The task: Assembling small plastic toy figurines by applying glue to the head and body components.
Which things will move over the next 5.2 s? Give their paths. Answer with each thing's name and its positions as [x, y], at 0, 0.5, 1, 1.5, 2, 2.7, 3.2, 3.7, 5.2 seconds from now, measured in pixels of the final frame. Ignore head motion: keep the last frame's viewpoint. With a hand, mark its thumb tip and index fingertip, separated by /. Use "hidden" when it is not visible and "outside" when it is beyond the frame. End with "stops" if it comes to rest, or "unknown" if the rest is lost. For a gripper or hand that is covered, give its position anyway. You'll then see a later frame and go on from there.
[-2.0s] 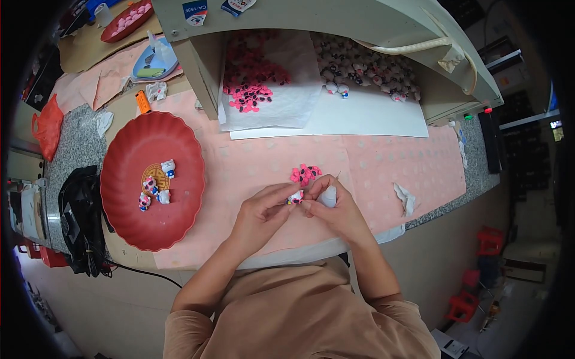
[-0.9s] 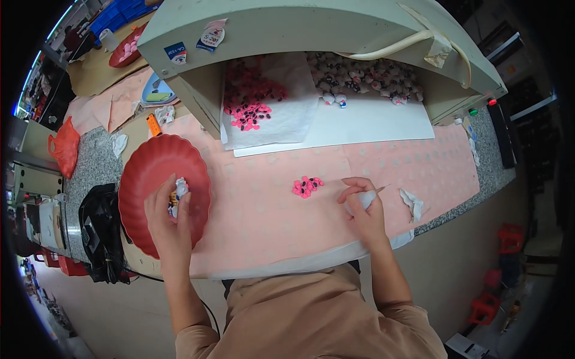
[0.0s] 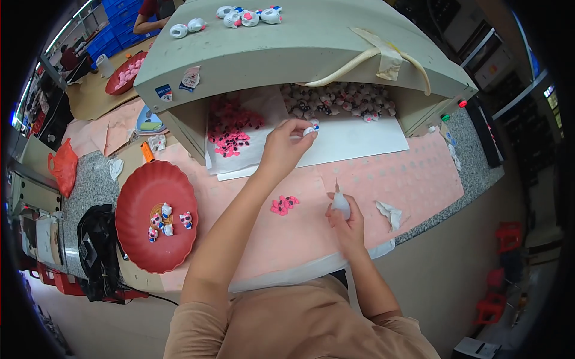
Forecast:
translucent glue bottle: [341, 205] [322, 215] [304, 223] [302, 223] [303, 224] [306, 223] [306, 222] [310, 218] [323, 204]
white cat figurine: [310, 131] [257, 207] [263, 210] stops
left hand: [308, 136]/[307, 127] [254, 204]/[259, 191] [269, 221]/[263, 198] [271, 221]/[268, 201] [270, 222]/[267, 203] [271, 222]/[267, 202] [268, 222]/[264, 202] stops
right hand: [330, 210]/[331, 197] [317, 215]/[323, 207] [291, 227]/[303, 214] [289, 228]/[300, 215] [292, 227]/[302, 217] [294, 226]/[305, 216] [296, 223]/[304, 215] [302, 220]/[309, 213] [306, 210]/[308, 207]

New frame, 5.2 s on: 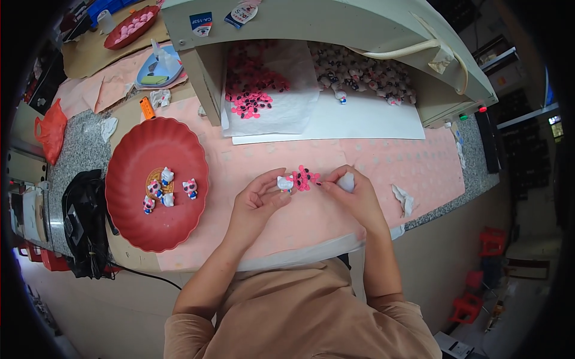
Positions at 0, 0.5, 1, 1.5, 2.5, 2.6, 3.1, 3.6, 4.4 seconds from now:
translucent glue bottle: [346, 182] [330, 192] [328, 193] [324, 198] [364, 182] [360, 182] [358, 188] [323, 200] [320, 201]
white cat figurine: [285, 183] [295, 192] [297, 195] [298, 195] [180, 182] stops
white cat figurine: [341, 96] [341, 96] [341, 96] [341, 96] [342, 95] [335, 105] [292, 170] [277, 182] [278, 183]
pink toy sunglasses: [317, 182] [299, 195] [296, 195] [302, 196] hidden hidden hidden hidden hidden
left hand: [286, 195]/[283, 170] [291, 204]/[294, 180] [291, 205]/[296, 182] [291, 201]/[296, 187] [344, 102]/[339, 87] [342, 101]/[338, 91] [302, 181]/[299, 159] [281, 193]/[278, 169] [282, 192]/[280, 168]
right hand: [328, 186]/[329, 183] [308, 199]/[310, 196] [305, 200]/[314, 193] [300, 203]/[303, 191] [347, 185]/[356, 175] [351, 184]/[354, 174] [363, 186]/[361, 183] [308, 205]/[324, 190] [304, 208]/[322, 191]

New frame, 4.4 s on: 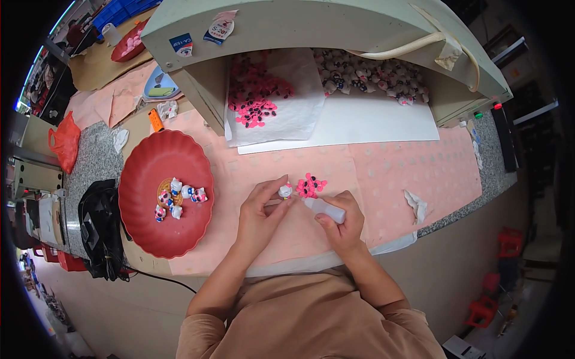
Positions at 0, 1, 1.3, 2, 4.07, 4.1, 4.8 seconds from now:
translucent glue bottle: [326, 210] [330, 209] [332, 207] [355, 187] [329, 202] [330, 202] [343, 207]
white cat figurine: [286, 191] [285, 191] [284, 190] [278, 184] [302, 201] [302, 202] [287, 212]
pink toy sunglasses: hidden hidden hidden hidden [305, 202] [305, 204] [289, 212]
left hand: [289, 201]/[287, 176] [287, 203]/[285, 183] [285, 203]/[282, 181] [277, 196]/[274, 172] [296, 212]/[301, 193] [295, 211]/[301, 193] [270, 220]/[275, 203]
right hand: [310, 217]/[328, 200] [316, 212]/[329, 199] [319, 209]/[330, 198] [341, 187]/[350, 176] [307, 211]/[314, 204] [306, 211]/[314, 203] [323, 210]/[318, 200]

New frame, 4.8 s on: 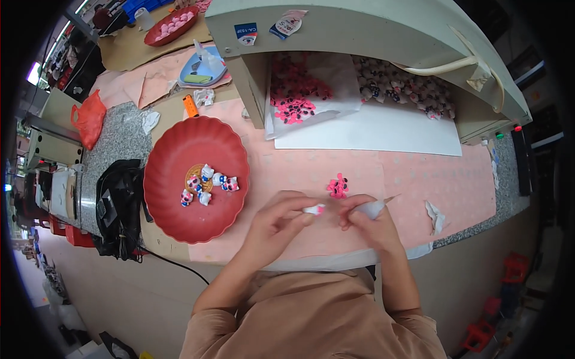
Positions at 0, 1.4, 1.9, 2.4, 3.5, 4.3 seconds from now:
translucent glue bottle: [369, 210] [397, 188] [374, 202] [362, 214] stops
white cat figurine: [314, 210] [201, 170] stops
white cat figurine: hidden [332, 181] [305, 186] [318, 194] stops
left hand: [301, 215]/[308, 198] [326, 165]/[337, 163] [310, 197]/[308, 174] [322, 205]/[320, 179] [319, 207]/[319, 185] [317, 206]/[315, 186]
right hand: [351, 211]/[346, 200] [403, 190]/[390, 187] [374, 204]/[375, 197] [350, 217]/[364, 204] stops

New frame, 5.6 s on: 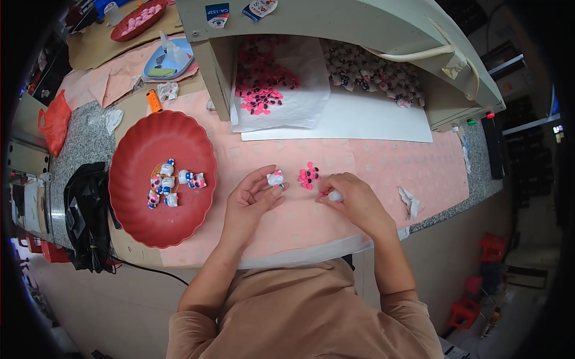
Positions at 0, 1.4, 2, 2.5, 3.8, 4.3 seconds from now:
translucent glue bottle: [334, 196] [341, 199] [333, 198] [329, 201] [360, 195] [368, 194]
white cat figurine: [275, 179] [297, 194] [301, 200] [300, 200] [193, 183] [148, 152]
pink toy sunglasses: [323, 192] [310, 196] [302, 200] [306, 199] hidden hidden
bunch of white cat figurines: [361, 72] [361, 72] [361, 72] [361, 72] [361, 72] [385, 79]
left hand: [277, 191]/[273, 168] [296, 207]/[297, 183] [297, 210]/[302, 187] [296, 209]/[302, 190] [208, 191]/[202, 171] [369, 85]/[360, 62]
right hand: [327, 197]/[329, 187] [319, 200]/[316, 198] [310, 204]/[319, 199] [306, 207]/[316, 195] [346, 187]/[342, 182] [352, 187]/[360, 181]

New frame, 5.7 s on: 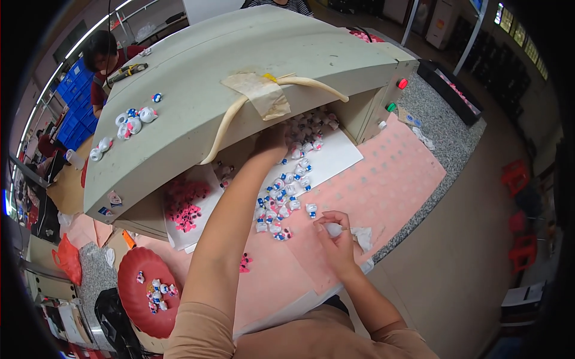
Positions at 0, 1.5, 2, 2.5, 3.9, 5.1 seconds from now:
translucent glue bottle: [333, 230] [330, 227] [296, 241] [316, 252] [304, 247] [264, 278]
white cat figurine with sunglasses: [282, 235] [282, 235] [280, 237] [295, 239] [135, 296] [135, 296]
white cat figurine with sunglasses: hidden hidden hidden [276, 223] [146, 280] [146, 280]
white cat figurine: hidden hidden hidden hidden [242, 232] [233, 272]
left hand: [288, 140]/[283, 134] [266, 173]/[255, 167] [278, 212]/[271, 200] [286, 229]/[283, 215] [241, 242]/[237, 225] [240, 279]/[230, 261]
right hand: [317, 227]/[324, 215] [315, 226]/[325, 211] [295, 244]/[292, 228] [305, 247]/[303, 232] [296, 252]/[295, 240] [257, 282]/[262, 270]

